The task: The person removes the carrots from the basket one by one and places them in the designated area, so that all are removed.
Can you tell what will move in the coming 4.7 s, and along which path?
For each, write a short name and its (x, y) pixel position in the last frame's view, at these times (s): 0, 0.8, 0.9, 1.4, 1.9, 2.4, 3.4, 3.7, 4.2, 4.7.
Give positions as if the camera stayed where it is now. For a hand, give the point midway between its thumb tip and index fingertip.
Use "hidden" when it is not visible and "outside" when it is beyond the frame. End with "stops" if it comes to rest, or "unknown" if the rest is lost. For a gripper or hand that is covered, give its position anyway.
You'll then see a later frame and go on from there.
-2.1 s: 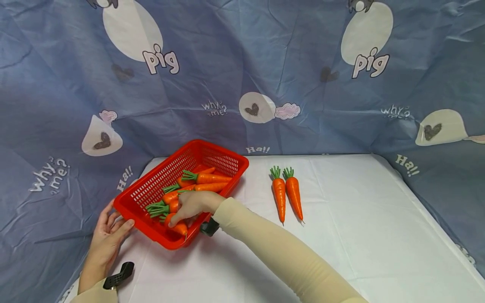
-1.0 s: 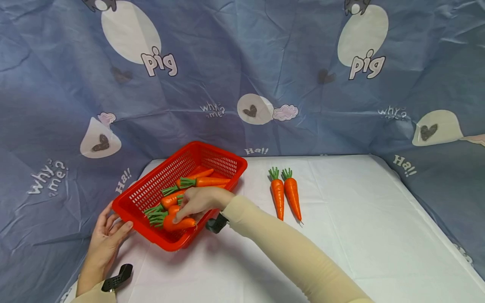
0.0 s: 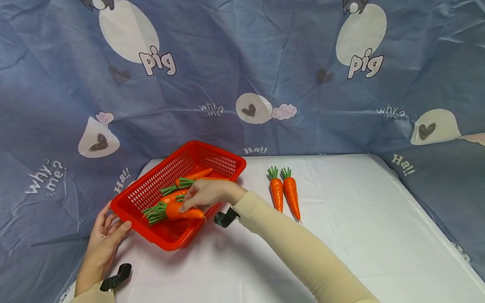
orange toy carrot with green leaves: (181, 211) (197, 188) (200, 187) (223, 176) (244, 167) (258, 164) (283, 167) (290, 169) (300, 175) (307, 182)
right hand: (179, 212) (195, 188) (197, 185) (219, 174) (241, 165) (255, 163) (280, 165) (287, 168) (297, 174) (304, 180)

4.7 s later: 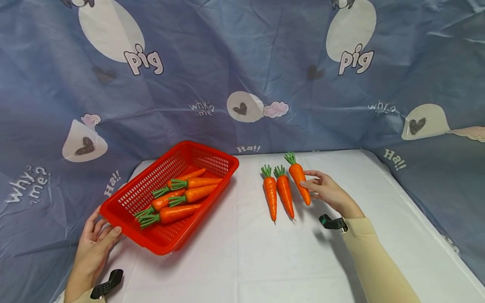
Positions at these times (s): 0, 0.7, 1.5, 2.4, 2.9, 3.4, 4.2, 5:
orange toy carrot with green leaves: (300, 180) (302, 186) (299, 189) (297, 191) stops
right hand: (297, 178) (299, 184) (296, 187) (294, 190) (294, 190) (295, 187) (279, 172) (251, 168)

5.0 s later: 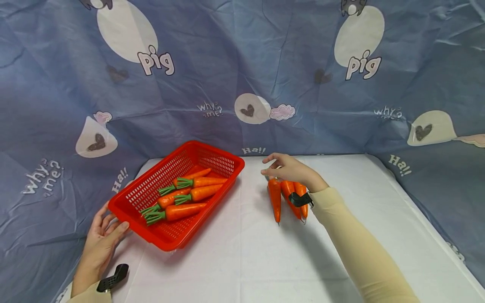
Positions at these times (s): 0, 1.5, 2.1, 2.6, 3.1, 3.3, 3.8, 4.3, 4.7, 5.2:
right hand: (257, 169) (187, 184) (174, 194) (171, 201) (171, 208) (173, 210) stops

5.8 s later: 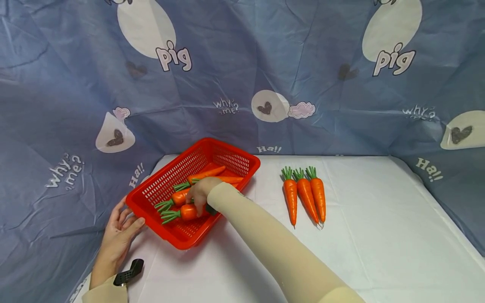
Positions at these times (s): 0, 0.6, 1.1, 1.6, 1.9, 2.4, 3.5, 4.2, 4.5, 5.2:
orange toy carrot with green leaves: (194, 211) (194, 210) (193, 206) (191, 203) (191, 199) (198, 196) (229, 181) (253, 176) (263, 176) (288, 178)
right hand: (188, 210) (188, 208) (187, 207) (183, 204) (180, 200) (187, 195) (219, 178) (244, 172) (254, 171) (280, 171)

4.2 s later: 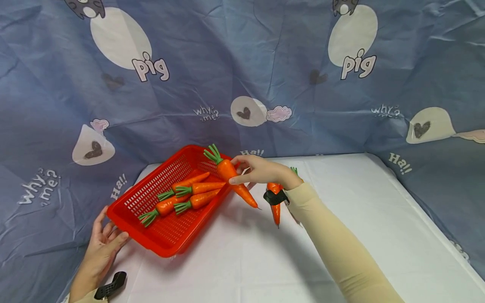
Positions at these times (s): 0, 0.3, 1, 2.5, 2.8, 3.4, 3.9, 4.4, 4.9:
orange toy carrot with green leaves: (234, 179) (244, 179) (269, 179) (302, 192) (309, 195) (316, 197) stops
right hand: (225, 176) (235, 175) (261, 173) (296, 185) (303, 188) (310, 190) stops

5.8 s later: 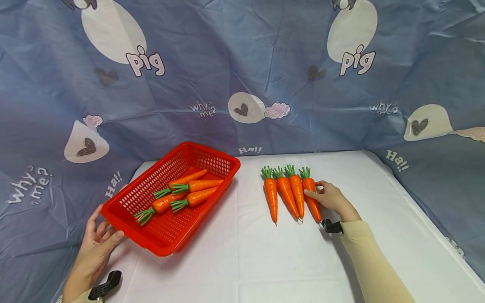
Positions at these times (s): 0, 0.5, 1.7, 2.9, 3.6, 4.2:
right hand: (305, 189) (306, 189) (300, 171) (226, 167) (202, 174) (188, 182)

